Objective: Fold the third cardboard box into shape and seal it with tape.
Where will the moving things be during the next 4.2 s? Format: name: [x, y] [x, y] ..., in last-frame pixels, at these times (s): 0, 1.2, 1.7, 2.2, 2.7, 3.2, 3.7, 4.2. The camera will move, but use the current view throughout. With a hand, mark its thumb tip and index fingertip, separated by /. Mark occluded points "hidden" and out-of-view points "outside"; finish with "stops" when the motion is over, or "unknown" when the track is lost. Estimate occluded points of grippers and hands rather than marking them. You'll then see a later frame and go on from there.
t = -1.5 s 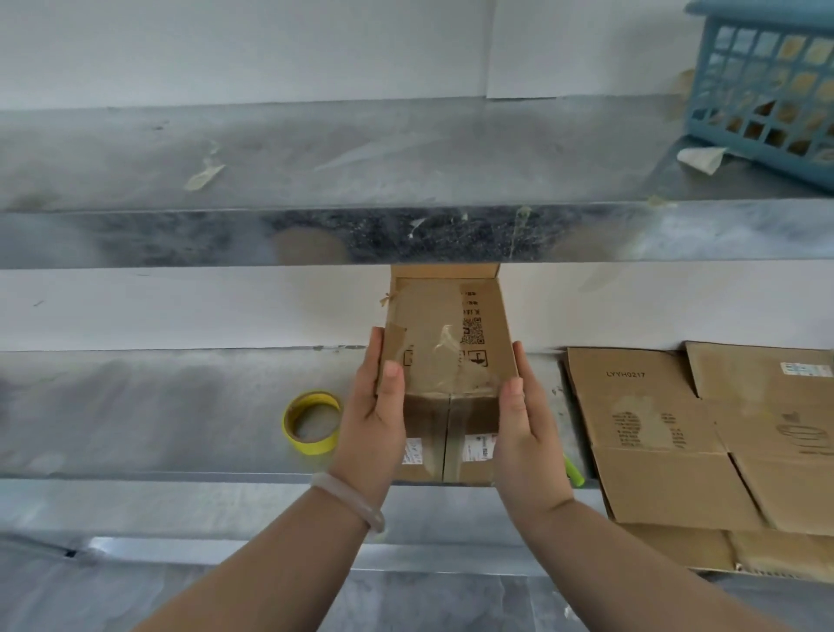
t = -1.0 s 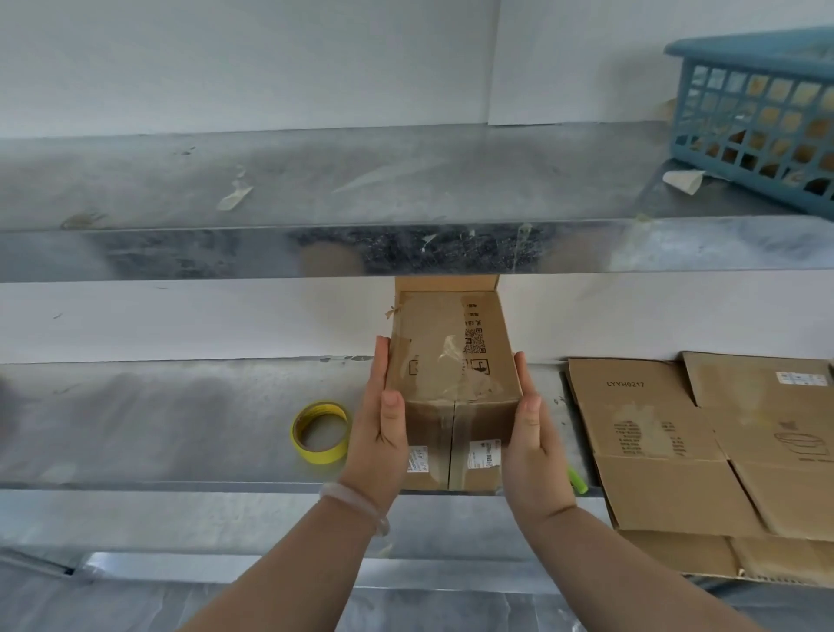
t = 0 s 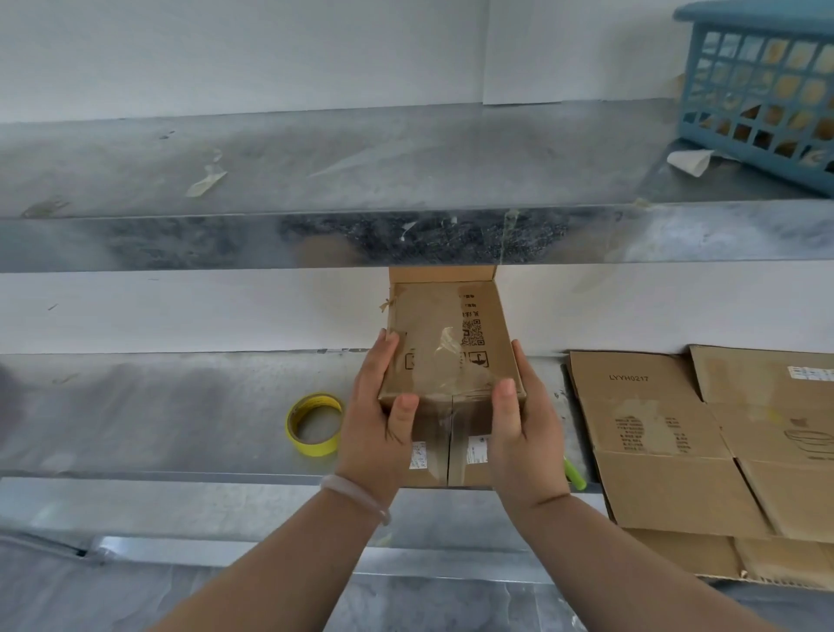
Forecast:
small cardboard box with black print and two white labels: [450, 381] [474, 414] [457, 380] [435, 388] stops
roll of clear tape with yellow core: [317, 425] [317, 425] [317, 425] [317, 425] [317, 425] [315, 424] [275, 411] [262, 410]
left hand: [408, 379]/[390, 334] [337, 419]/[354, 413] [361, 423]/[390, 438] [389, 407]/[390, 371] [377, 391]/[388, 355] [299, 494]/[305, 461] [245, 440]/[266, 421] [246, 432]/[245, 430]
right hand: [503, 378]/[509, 336] [563, 471]/[605, 389] [434, 432]/[413, 364] [443, 403]/[449, 373] [460, 384]/[454, 350] [435, 421]/[448, 363] [276, 413]/[317, 349] [327, 383]/[321, 395]

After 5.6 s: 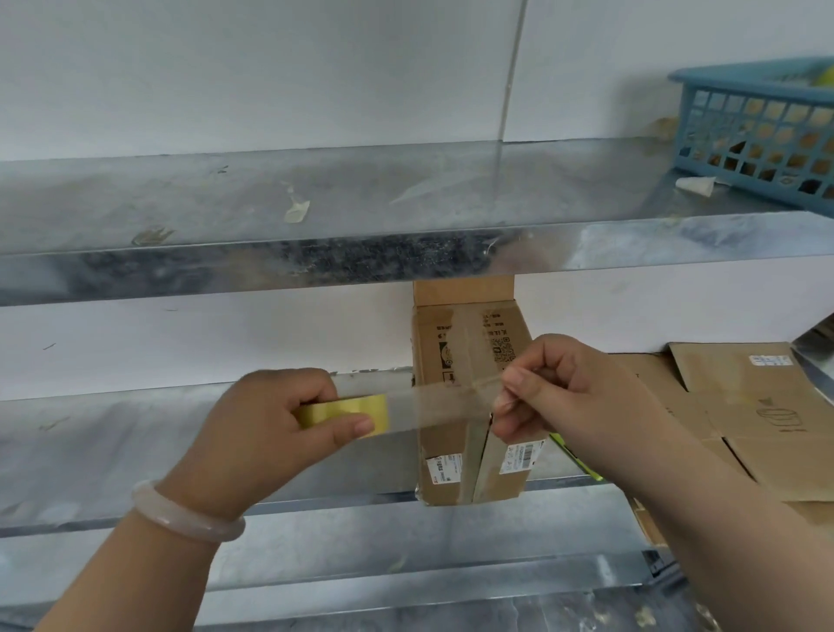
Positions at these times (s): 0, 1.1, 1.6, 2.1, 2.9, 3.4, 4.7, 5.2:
roll of clear tape with yellow core: [341, 416] [385, 409] [393, 413] [388, 415] [373, 427] [364, 430] [381, 452] [371, 452]
green utility knife: [573, 456] hidden hidden hidden hidden hidden [602, 451] [422, 435]
left hand: [367, 422]/[338, 422] [419, 408]/[366, 422] [417, 410]/[377, 425] [411, 412]/[376, 425] [398, 426]/[393, 406] [388, 421]/[390, 389] [400, 436]/[398, 432] [398, 432]/[393, 432]
right hand: [501, 375]/[502, 388] [561, 393]/[553, 412] [548, 405]/[542, 415] [531, 406]/[520, 376] [445, 414]/[432, 378] [446, 411]/[434, 372] [616, 460]/[591, 461] [441, 496]/[420, 427]

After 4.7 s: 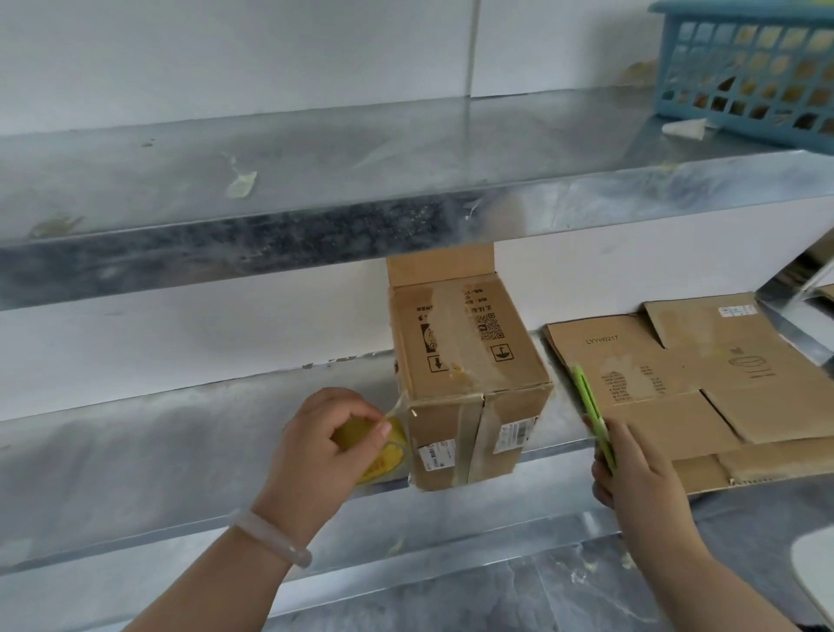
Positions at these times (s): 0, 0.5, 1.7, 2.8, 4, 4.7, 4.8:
small cardboard box with black print and two white labels: [467, 373] [467, 373] [467, 373] [467, 373] [489, 366] [491, 374] [515, 381]
roll of clear tape with yellow core: [370, 447] [360, 447] [304, 424] [311, 446] stops
green utility knife: [594, 417] [418, 423] [589, 406] [591, 398] stops
left hand: [388, 427]/[386, 423] [386, 423]/[380, 424] [334, 443]/[330, 447] [341, 468]/[336, 450] [438, 385]/[409, 342] [510, 405]/[503, 332] [515, 416]/[494, 336]
right hand: [609, 425]/[584, 429] [439, 486]/[412, 417] [586, 410]/[584, 387] [597, 358]/[567, 323] [558, 368]/[537, 329] [557, 424]/[538, 383] [584, 437]/[579, 384]

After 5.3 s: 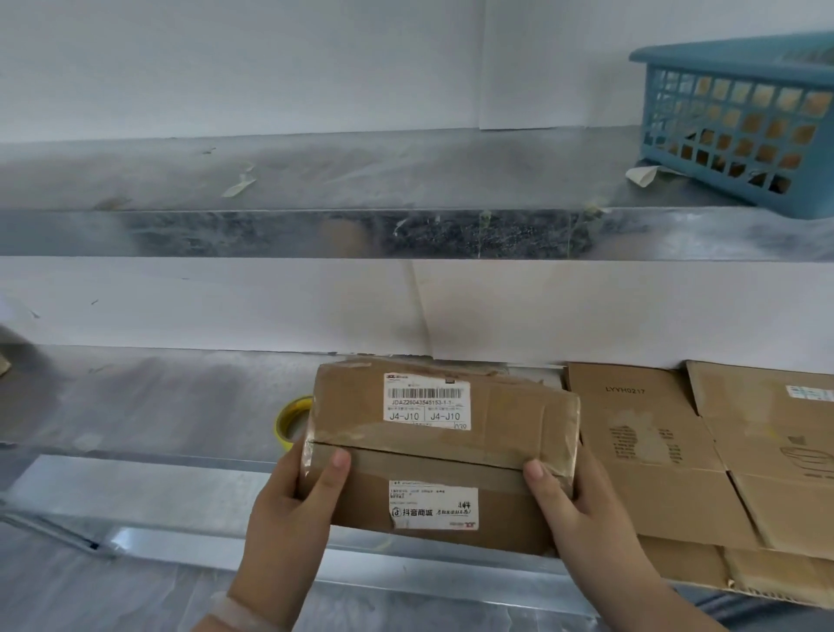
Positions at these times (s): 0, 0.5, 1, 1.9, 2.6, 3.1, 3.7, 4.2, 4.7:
small cardboard box with black print and two white labels: [440, 453] [428, 455] [431, 435] [436, 426] [434, 428] [428, 442] [425, 389] [422, 414] [405, 411]
left hand: [342, 453]/[339, 435] [347, 439]/[348, 438] [369, 407]/[362, 363] [389, 398]/[369, 354] [375, 392]/[359, 341] [349, 405]/[346, 391] [324, 406]/[319, 358] [303, 391]/[312, 390] [254, 403]/[290, 403]
right hand: [529, 462]/[528, 435] [506, 431]/[504, 441] [492, 404]/[503, 362] [484, 481]/[500, 371] [491, 399]/[512, 351] [536, 382]/[517, 391] [523, 430]/[526, 354] [544, 384]/[539, 385] [548, 372]/[537, 378]

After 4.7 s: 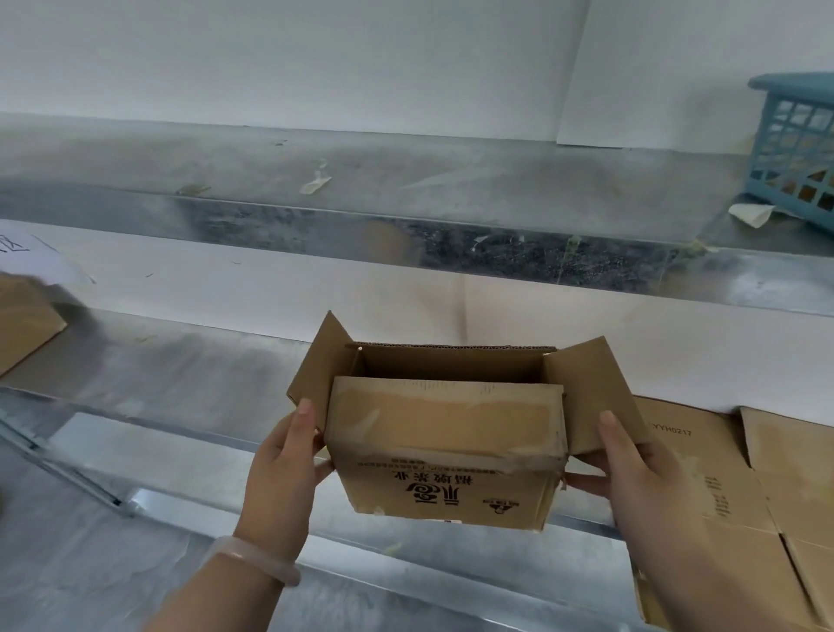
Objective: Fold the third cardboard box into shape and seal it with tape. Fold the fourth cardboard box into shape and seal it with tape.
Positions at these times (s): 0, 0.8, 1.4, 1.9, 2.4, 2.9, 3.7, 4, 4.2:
small cardboard box with black print and two white labels: [450, 427] outside outside outside outside outside hidden hidden hidden
left hand: [300, 399]/[334, 402] outside outside outside outside outside/[29, 319] [489, 533]/[511, 477] [576, 489]/[590, 444] [635, 486]/[645, 444]
right hand: [606, 407]/[590, 411] [127, 342]/[141, 375] [60, 267]/[68, 293] [42, 310]/[73, 300] outside/[28, 301] [17, 369]/[87, 316] [565, 615]/[642, 564] [655, 553]/[710, 516] [722, 553]/[780, 525]

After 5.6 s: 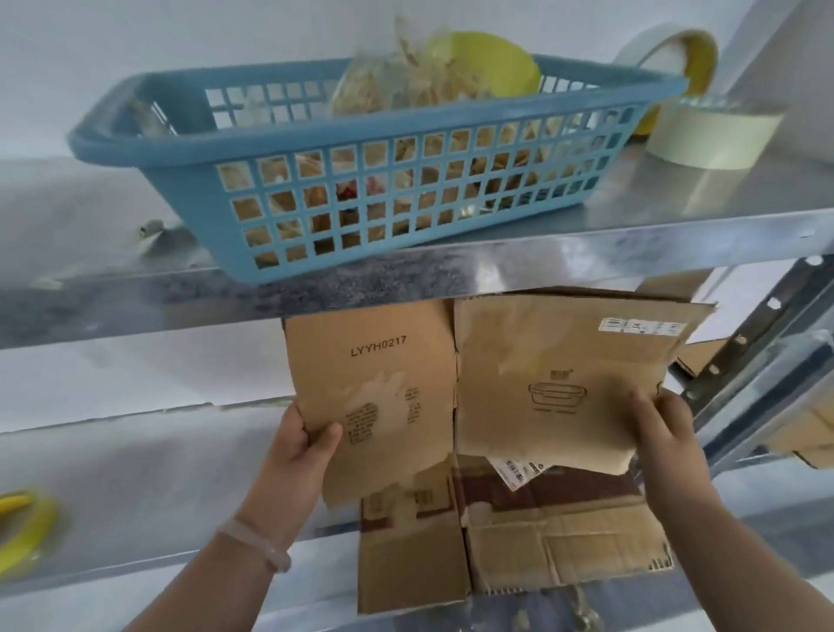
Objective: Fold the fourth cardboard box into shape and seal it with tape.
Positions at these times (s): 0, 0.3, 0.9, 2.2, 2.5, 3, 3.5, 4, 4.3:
cardboard box marked LYYH0217: [476, 391] [482, 419] [461, 413] [456, 415] [451, 433] [437, 431] [440, 432] [453, 432] [453, 437]
left hand: [338, 425]/[337, 398] [347, 431]/[349, 404] [338, 423]/[336, 403] [277, 378]/[301, 366] [355, 373]/[360, 373] [388, 373]/[363, 412] [306, 357]/[292, 387] [314, 337]/[319, 347] [351, 344]/[349, 294]
right hand: [634, 389]/[633, 390] [663, 390]/[650, 380] [645, 382]/[641, 365] [549, 376]/[537, 370] [544, 379]/[527, 370] [499, 421]/[477, 399] [601, 416]/[590, 417] [630, 463]/[612, 456] [585, 462]/[585, 455]

